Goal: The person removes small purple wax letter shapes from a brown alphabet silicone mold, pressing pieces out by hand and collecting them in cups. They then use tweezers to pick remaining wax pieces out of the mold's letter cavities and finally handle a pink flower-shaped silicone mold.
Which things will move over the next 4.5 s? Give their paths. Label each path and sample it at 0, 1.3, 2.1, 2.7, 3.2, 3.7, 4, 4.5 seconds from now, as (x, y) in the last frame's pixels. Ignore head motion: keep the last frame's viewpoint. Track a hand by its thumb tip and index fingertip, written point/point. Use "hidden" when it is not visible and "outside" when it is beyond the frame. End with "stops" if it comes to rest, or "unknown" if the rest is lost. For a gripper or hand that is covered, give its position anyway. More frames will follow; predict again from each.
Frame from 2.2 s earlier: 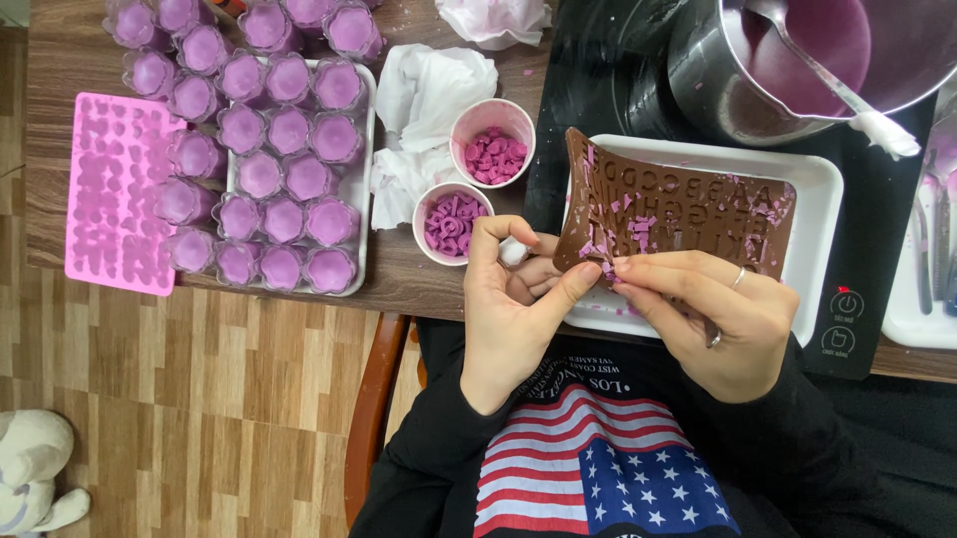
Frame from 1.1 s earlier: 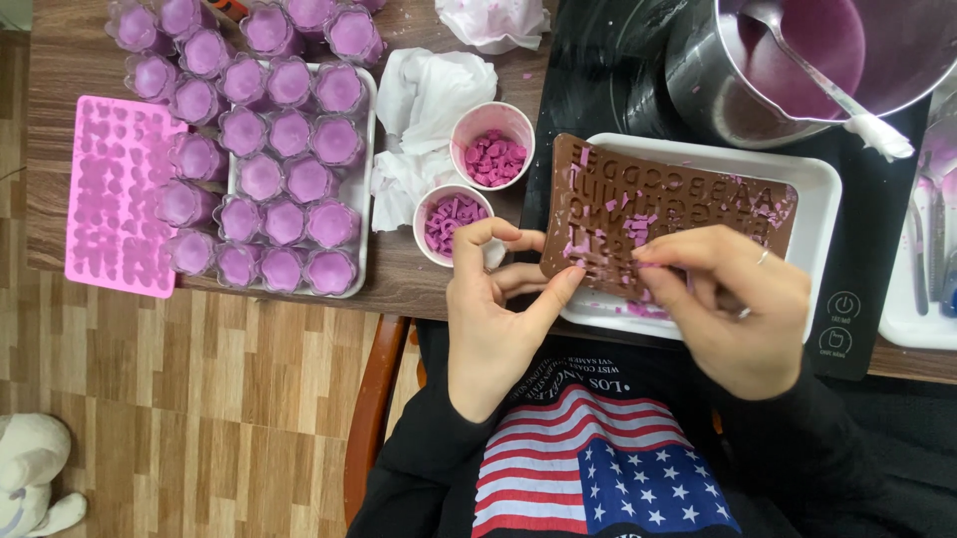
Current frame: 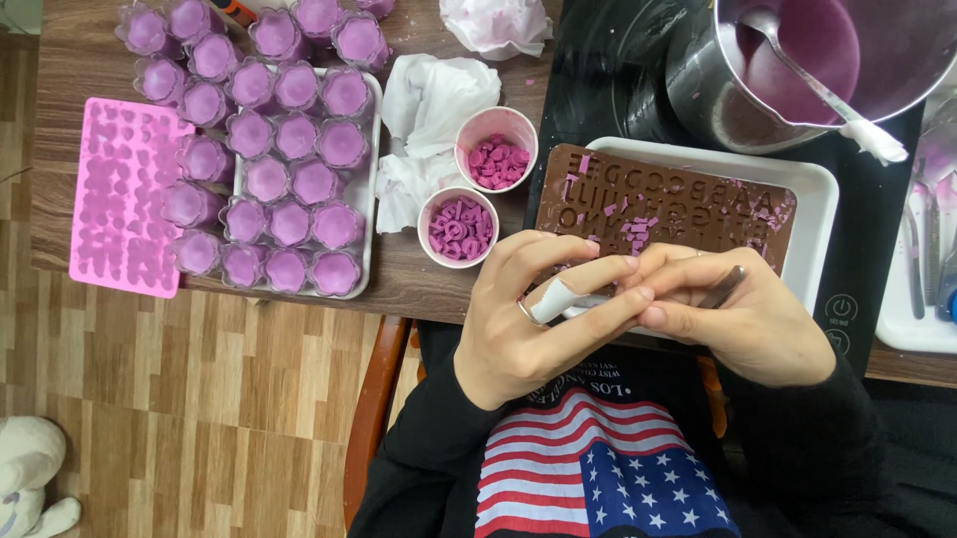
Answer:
brown alphabet silicone mold: (668, 218) (668, 218) (737, 183) (817, 166) (827, 153) (757, 172) (724, 171) (759, 177)
metal tweezers: (718, 291) (878, 264) (823, 244) (802, 220) (783, 197) (749, 237) (762, 253) (792, 289)
left hand: (629, 320)/(645, 290) (562, 229)/(532, 192) (684, 119)/(686, 121) (824, 114)/(863, 87) (829, 118)/(869, 89) (764, 119)/(766, 99) (737, 115)/(740, 95) (780, 119)/(779, 98)
right hand: (646, 314)/(627, 305) outside/(866, 256) (812, 258)/(831, 218) (781, 207)/(791, 188) (788, 206)/(807, 193) (767, 240)/(771, 226) (775, 268)/(774, 247) (785, 296)/(786, 273)

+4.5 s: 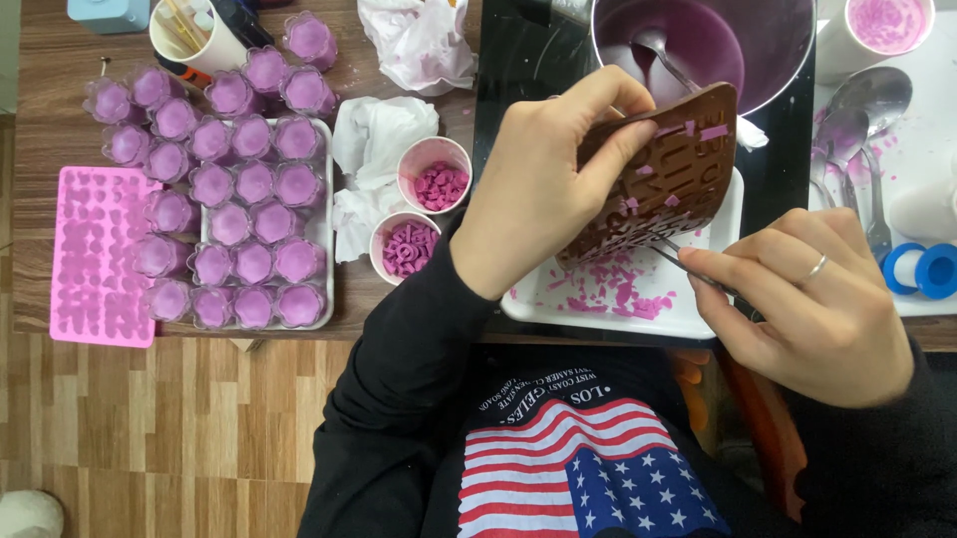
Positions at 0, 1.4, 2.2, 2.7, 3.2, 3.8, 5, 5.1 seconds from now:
brown alphabet silicone mold: (650, 176) (659, 190) (659, 192) (653, 182) (652, 180) (653, 180) (615, 189) (616, 189)
metal tweezers: (700, 271) (708, 287) (718, 293) (717, 289) (718, 278) (699, 279) (728, 224) (732, 221)
left hand: (647, 126)/(643, 110) (668, 135)/(662, 118) (663, 137)/(660, 120) (650, 129)/(644, 114) (648, 128)/(641, 112) (648, 127)/(642, 111) (591, 148)/(583, 137) (591, 150)/(583, 138)
right hand: (699, 278)/(690, 256) (712, 307)/(707, 282) (711, 308)/(707, 285) (720, 306)/(718, 283) (717, 298)/(715, 274) (703, 300)/(693, 274) (725, 220)/(736, 207) (730, 220)/(742, 202)

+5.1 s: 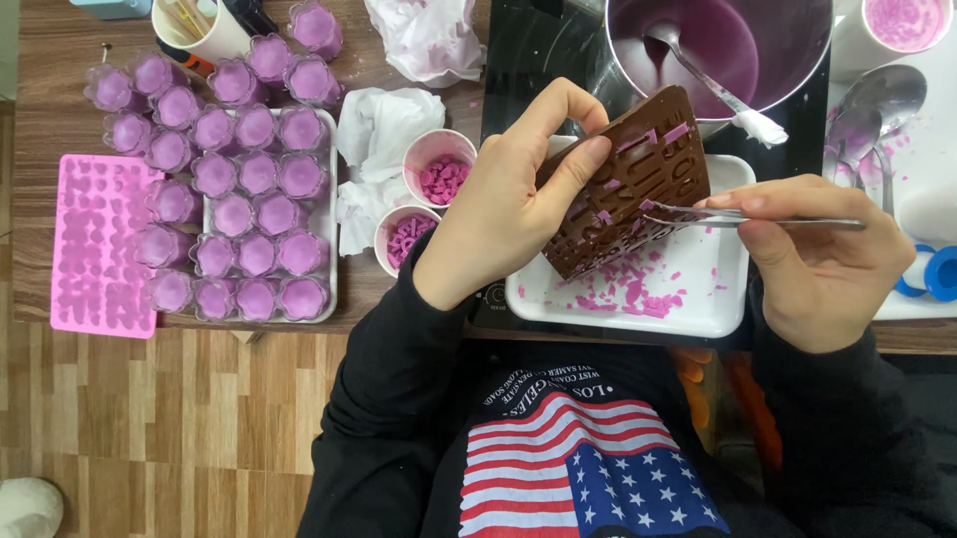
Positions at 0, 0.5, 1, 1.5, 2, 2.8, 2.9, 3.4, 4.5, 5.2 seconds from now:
brown alphabet silicone mold: (627, 185) (630, 189) (645, 191) (649, 189) (658, 192) (657, 184) (660, 184) (660, 177) stops
metal tweezers: (745, 220) (739, 231) (731, 250) (714, 267) (705, 269) (700, 256) (691, 267) (689, 271) (693, 265) (677, 278)
left hand: (604, 145)/(595, 133) (608, 145)/(600, 132) (631, 160)/(621, 145) (638, 156)/(630, 139) (651, 166)/(639, 148) (650, 149)/(643, 132) (653, 148)/(643, 133) (651, 140)/(639, 128) stops
right hand: (743, 219)/(756, 201) (744, 232)/(753, 218) (730, 253)/(730, 244) (725, 266)/(732, 258) (705, 275)/(709, 262) (710, 266)/(714, 251) (699, 276)/(703, 260) (694, 280)/(700, 263) (693, 275)/(697, 258) (675, 284)/(683, 271)

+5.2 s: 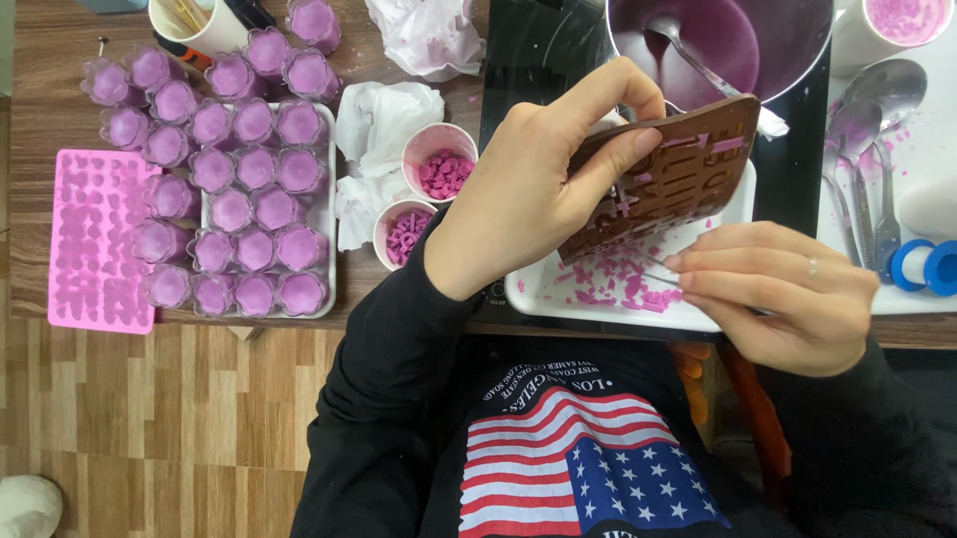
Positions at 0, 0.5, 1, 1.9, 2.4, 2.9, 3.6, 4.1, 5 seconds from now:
brown alphabet silicone mold: (662, 175) (662, 172) (664, 169) (656, 164) (650, 132) (636, 201) (625, 223) (626, 236) (630, 238)
metal tweezers: (677, 276) (685, 271) (669, 276) (625, 288) (728, 248) (816, 216) (756, 232) (737, 248) (718, 253)
left hand: (654, 137)/(642, 120) (655, 131)/(648, 111) (659, 126)/(642, 115) (648, 114)/(638, 96) (646, 101)/(642, 74) (625, 165)/(620, 150) (603, 195)/(610, 182) (597, 219)/(610, 178) (601, 223)/(611, 181)
right hand: (675, 283)/(683, 270) (685, 274)/(693, 261) (670, 282)/(677, 270) (635, 301)/(641, 289) (739, 246)/(753, 232) (822, 213)/(842, 198) (749, 231)/(772, 218) (731, 242)/(746, 230) (704, 251)/(726, 251)

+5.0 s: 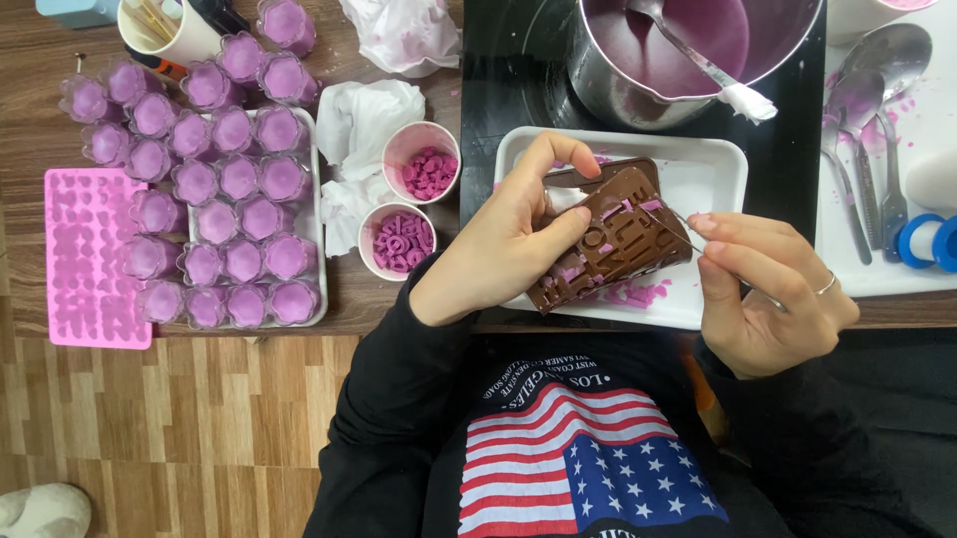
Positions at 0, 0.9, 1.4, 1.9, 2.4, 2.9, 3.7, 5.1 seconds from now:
brown alphabet silicone mold: (618, 232) (621, 234) (620, 236) (627, 236) (629, 244) (618, 252) (620, 250) (624, 207)
metal tweezers: (710, 244) (702, 236) (749, 221) (757, 226) (744, 260) (732, 245) (784, 219) (687, 261)
left hand: (587, 218)/(595, 173) (591, 217)/(599, 180) (594, 216)/(599, 180) (602, 220)/(612, 184) (611, 226)/(617, 181) (607, 236)/(625, 188) (618, 227)/(617, 187) (586, 174)/(549, 138)
right hand: (696, 242)/(718, 241) (707, 242)/(729, 237) (745, 212)/(760, 208) (748, 219)/(768, 213) (733, 254)/(757, 241) (730, 250)/(749, 234) (778, 206)/(788, 203) (691, 252)/(698, 241)

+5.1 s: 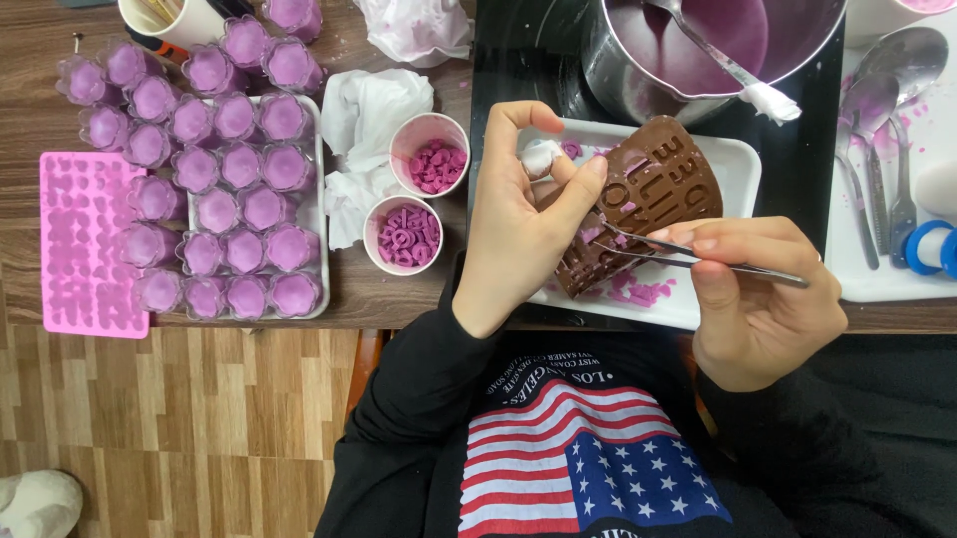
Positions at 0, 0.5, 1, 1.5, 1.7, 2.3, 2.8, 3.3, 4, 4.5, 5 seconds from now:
metal tweezers: (700, 259) (701, 245) (717, 242) (712, 239) (708, 238) (718, 223) (720, 228) (707, 237) (692, 234) (685, 238) (681, 246)
left hand: (598, 167)/(561, 128) (605, 158)/(560, 123) (610, 156)/(562, 131) (603, 166)/(579, 146) (601, 166)/(573, 138) (596, 170)/(560, 148) (599, 172)/(555, 161) (601, 187)/(565, 164) (585, 203)/(551, 175) stops
right hand: (705, 249)/(712, 238) (707, 234)/(711, 224) (727, 231)/(726, 221) (713, 226)/(717, 216) (709, 227)/(711, 217) (720, 213)/(725, 204) (725, 216)/(727, 211) (701, 223)/(705, 217) (696, 226)/(705, 220) (682, 235)/(692, 229) (677, 243)/(688, 235)

